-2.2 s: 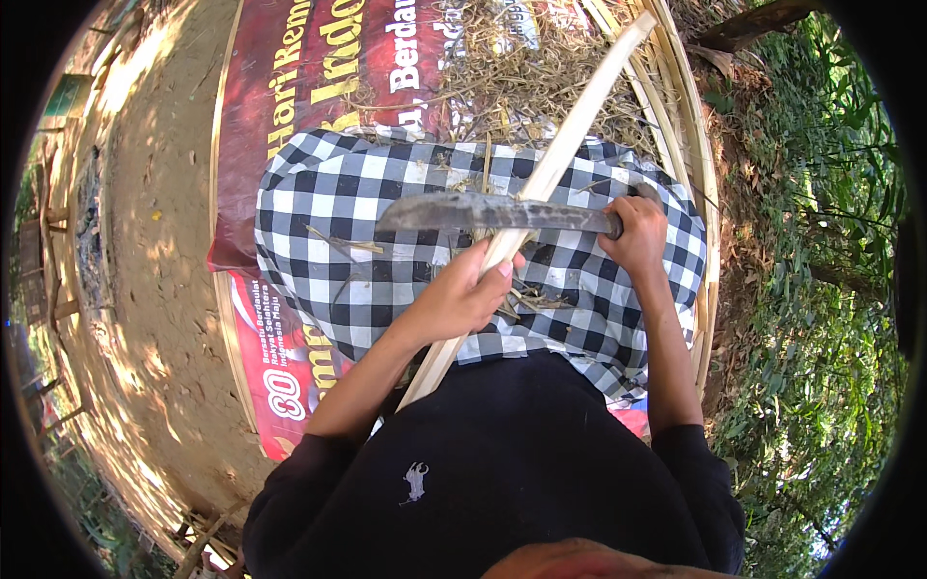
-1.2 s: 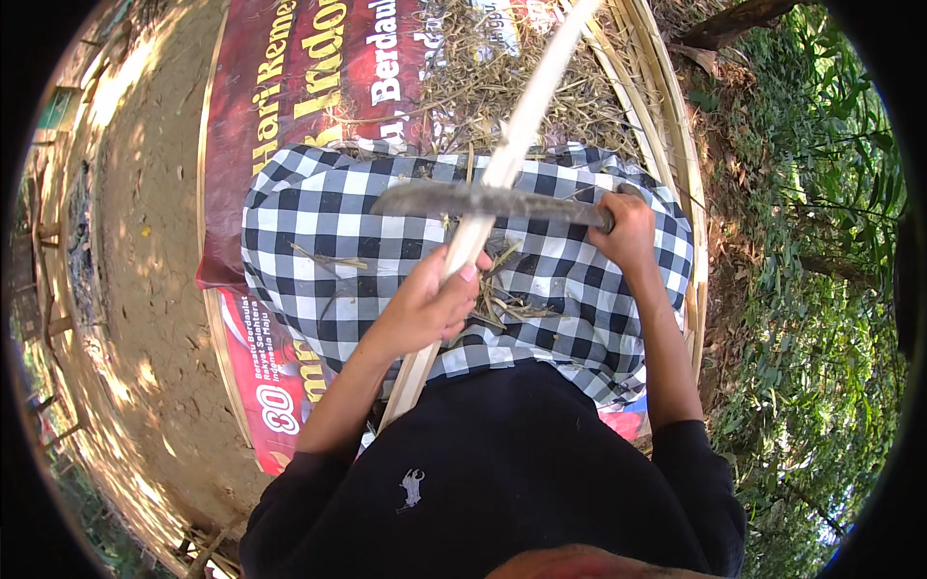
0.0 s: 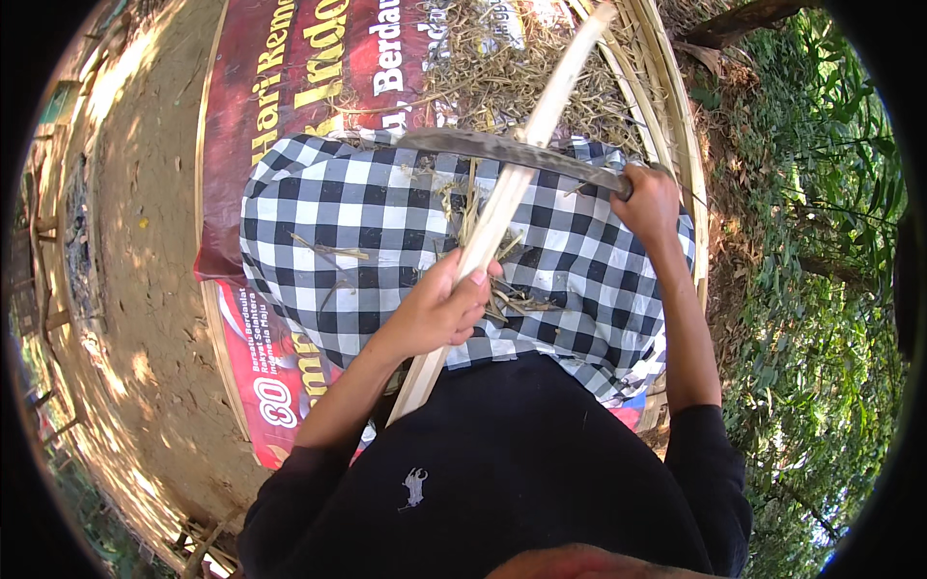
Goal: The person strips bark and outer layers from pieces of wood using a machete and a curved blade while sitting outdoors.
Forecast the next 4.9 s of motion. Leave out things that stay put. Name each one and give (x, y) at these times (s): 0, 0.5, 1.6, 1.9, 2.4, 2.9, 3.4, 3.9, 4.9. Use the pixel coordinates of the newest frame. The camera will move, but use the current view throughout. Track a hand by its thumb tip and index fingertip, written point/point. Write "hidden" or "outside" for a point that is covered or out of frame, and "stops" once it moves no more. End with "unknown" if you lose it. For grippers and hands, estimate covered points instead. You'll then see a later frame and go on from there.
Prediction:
long pale bamboo strip: (498, 210) (471, 195) (496, 217) (482, 234) (479, 245) (465, 246) (455, 232) (446, 191) (456, 176)
machete with brown wooden handle: (539, 158) (474, 207) (578, 111) (554, 119) (565, 98) (543, 120) (578, 95) (569, 144) (509, 186)
left hand: (488, 272)/(499, 273) (464, 258)/(477, 255) (469, 308)/(480, 309) (450, 327)/(465, 329) (442, 348)/(461, 349) (433, 360)/(449, 361) (409, 304)/(448, 318) (442, 178)/(457, 177) (435, 163)/(465, 192)
right hand: (617, 187)/(626, 187) (569, 207)/(575, 200) (634, 157)/(642, 154) (621, 154)/(626, 150) (628, 138)/(631, 134) (607, 139)/(614, 135) (640, 143)/(651, 148) (597, 238)/(619, 263) (568, 250)/(589, 259)

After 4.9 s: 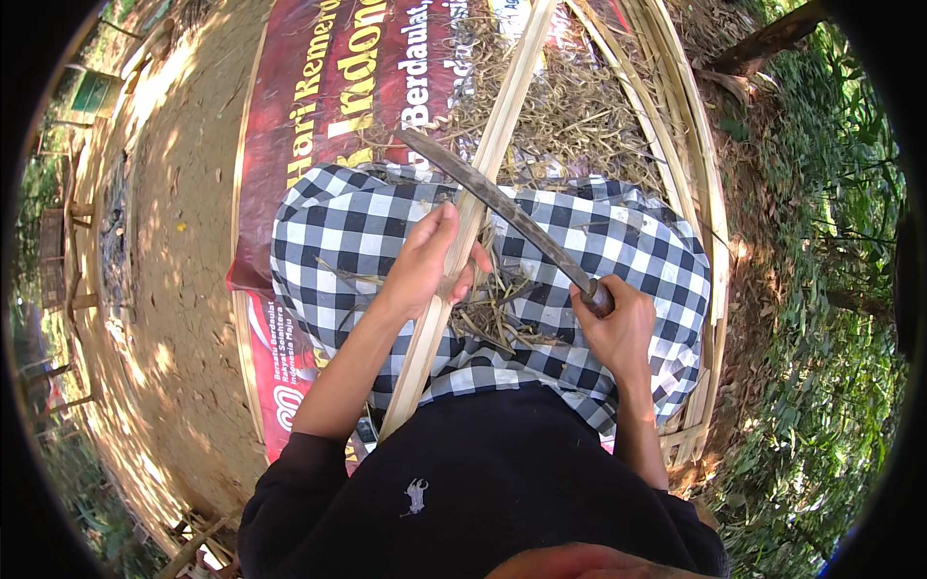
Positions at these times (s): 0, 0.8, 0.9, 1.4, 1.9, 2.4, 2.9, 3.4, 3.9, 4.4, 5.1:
long pale bamboo strip: (469, 214) (494, 209) (498, 211) (515, 211) (526, 233) (507, 229) (513, 235) (529, 269) (505, 250) (490, 271) (475, 268)
machete with brown wooden handle: (524, 224) (488, 223) (478, 231) (474, 260) (537, 210) (542, 201) (484, 303) (612, 161) (555, 179) (580, 151) (559, 137)
left hand: (449, 202)/(479, 230) (480, 228)/(508, 243) (483, 235)/(512, 240) (471, 267)/(504, 259) (478, 281)/(512, 286) (467, 285)/(497, 293) (469, 314)/(485, 310) (477, 330)/(499, 346) (448, 338)/(475, 357) (430, 355)/(455, 378) (431, 351)/(453, 370)
right hand: (577, 289)/(599, 299) (554, 297)/(578, 290) (550, 296)/(573, 289) (580, 270)/(589, 270) (619, 240)/(628, 237) (619, 250)/(627, 244) (570, 293)/(574, 288) (659, 219)/(666, 220) (624, 221)/(635, 218) (643, 183)/(648, 183) (620, 185)/(630, 181)

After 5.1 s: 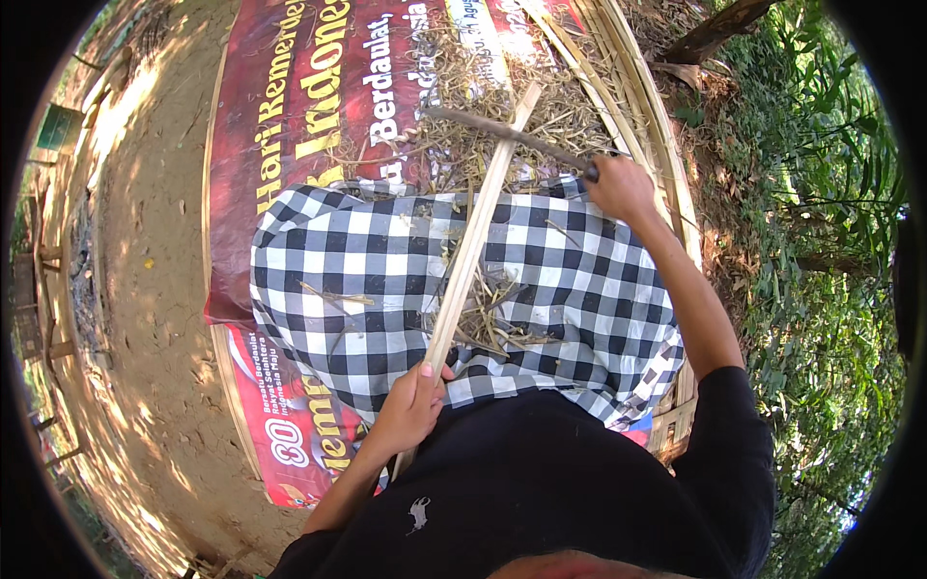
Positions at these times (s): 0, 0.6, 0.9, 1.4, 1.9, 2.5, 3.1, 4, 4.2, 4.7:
long pale bamboo strip: (462, 276) (467, 283) (460, 270) (440, 238) (444, 234) (477, 201) (472, 217) (461, 238) (455, 239) (461, 221)
machete with brown wooden handle: (530, 140) (511, 169) (528, 166) (599, 121) (635, 155) (433, 287) (481, 259) (459, 278) (528, 158) (477, 241)
left hand: (428, 363)/(451, 380) (425, 386)/(449, 405) (414, 387)/(440, 401) (403, 358)/(423, 366) (417, 289)/(436, 285) (444, 263)/(467, 287) (455, 272)/(459, 294) (446, 295)/(455, 290) (441, 292)/(452, 295) (449, 284)/(458, 282)
right hand: (593, 182)/(602, 177) (591, 176)/(594, 173) (599, 179)/(603, 174) (641, 179)/(649, 183) (656, 235)/(668, 251) (522, 311)/(536, 300) (572, 260)/(578, 249) (558, 260)/(570, 254) (591, 228)/(597, 219) (574, 268)/(578, 256)

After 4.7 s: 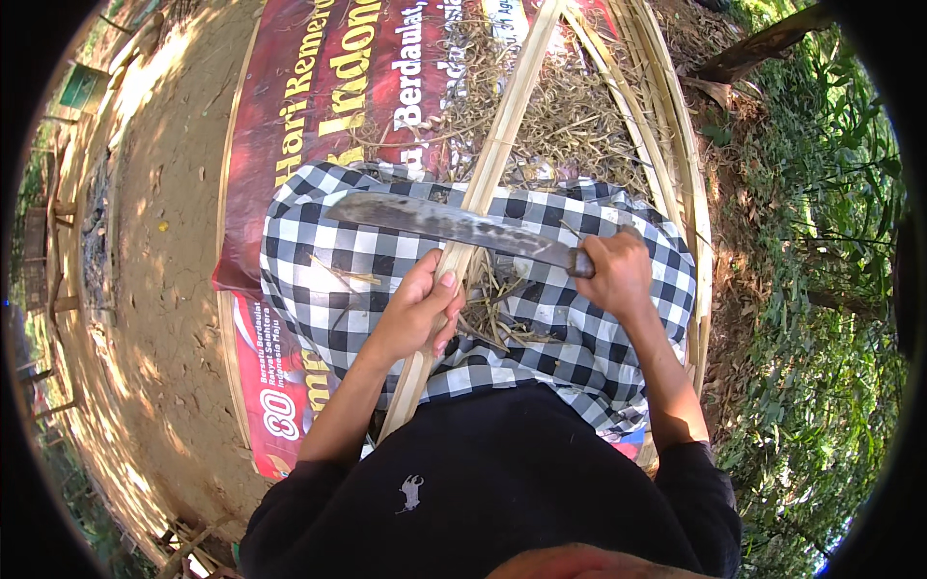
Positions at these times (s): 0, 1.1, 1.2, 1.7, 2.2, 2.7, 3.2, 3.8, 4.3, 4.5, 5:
long pale bamboo strip: (474, 211) (504, 239) (504, 236) (504, 229) (475, 237) (475, 226) (472, 217) (489, 221) (473, 236) (471, 238) (472, 227)
machete with brown wooden handle: (488, 234) (557, 168) (529, 196) (536, 191) (487, 230) (495, 241) (483, 233) (508, 236) (509, 262) stops
left hand: (455, 272)/(465, 272) (461, 322)/(470, 323) (462, 317)/(472, 319) (462, 317)/(477, 307) (459, 295)/(466, 275) (456, 294)/(462, 277) (456, 287)/(463, 266) (436, 265)/(463, 281) (444, 286)/(451, 288) (445, 292)/(451, 294) (449, 304)/(447, 298)
right hand: (582, 271)/(588, 259) (613, 238)/(623, 237) (598, 253)/(608, 248) (594, 251)/(606, 252) (577, 268)/(582, 282) (557, 277)/(571, 248) (522, 307)/(542, 286) (551, 292)/(571, 280) (624, 193)/(635, 186) (618, 179)/(631, 172) (637, 180)/(635, 167)

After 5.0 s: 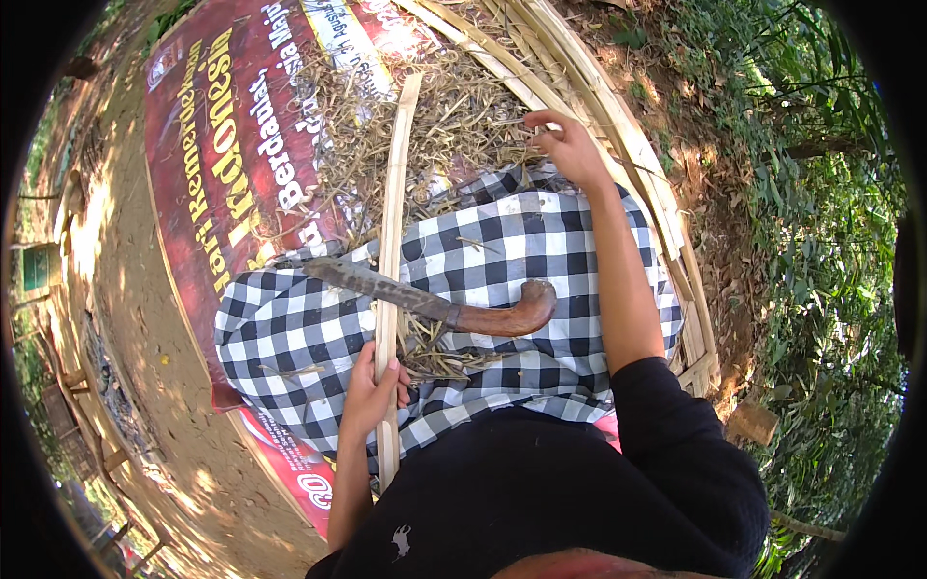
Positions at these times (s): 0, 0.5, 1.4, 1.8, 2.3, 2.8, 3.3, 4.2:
long pale bamboo strip: (388, 275) (388, 273) (393, 281) (393, 285) (392, 290) (392, 296) (393, 294) (363, 283)
machete with brown wooden handle: (429, 305) (429, 305) (429, 305) (429, 305) (429, 305) (429, 305) (419, 301) (540, 116)
small curved silver knife: hidden hidden hidden (532, 109) (551, 108) (476, 121) (448, 146) (448, 146)
left hand: (396, 358)/(396, 350) (393, 357)/(394, 349) (397, 355)/(399, 345) (398, 354)/(400, 344) (400, 353)/(401, 344) (401, 353)/(404, 344) (402, 353)/(404, 345) (341, 344)/(375, 344)
right hand: (539, 140)/(533, 125) (559, 152)/(561, 152) (549, 158)/(561, 152) (531, 127)/(557, 147) (589, 94)/(607, 114) (517, 138)/(501, 123) (454, 322)/(468, 294) (531, 130)/(557, 128)

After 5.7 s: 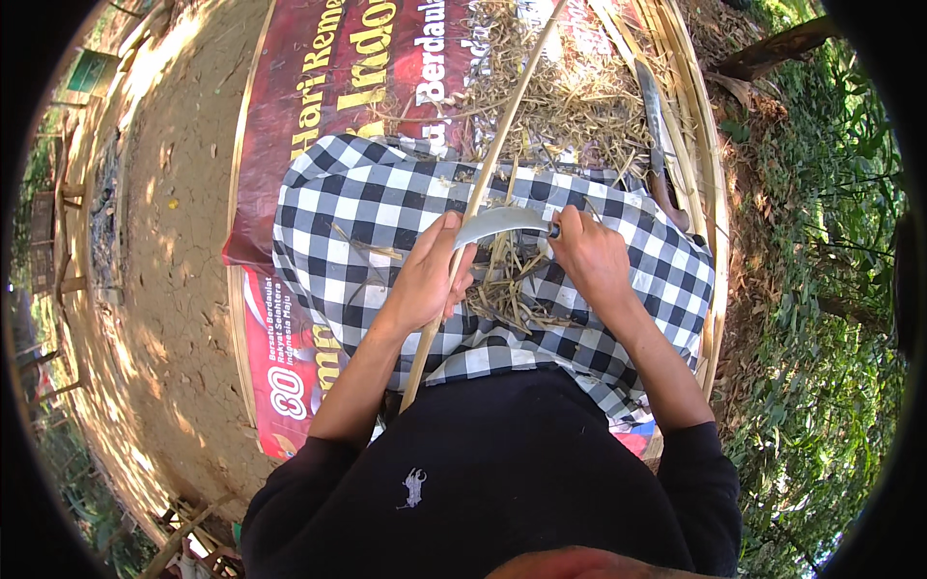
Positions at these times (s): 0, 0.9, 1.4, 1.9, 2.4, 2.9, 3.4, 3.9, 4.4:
long pale bamboo strip: (475, 198) (461, 202) (466, 204) (488, 207) (523, 197) (523, 208) (507, 194) (518, 198) (523, 208)
small curved silver knife: (505, 219) (486, 213) (484, 220) (496, 251) (537, 163) (573, 150) (513, 227) (524, 219) (517, 199)
left hand: (453, 215)/(472, 247) (445, 212)/(462, 240) (451, 215)/(471, 242) (466, 215)/(490, 243) (481, 228)/(496, 258) (490, 237)/(502, 269) (483, 226)/(493, 254) (484, 232)/(494, 260) (487, 249)/(499, 269)
right hand: (553, 240)/(563, 225) (529, 245)/(537, 241) (533, 265)/(524, 285) (542, 263)/(557, 296) (579, 204)/(582, 238) (601, 195)/(600, 228) (581, 207)/(586, 238) (575, 225)/(587, 258) (569, 217)/(579, 246)

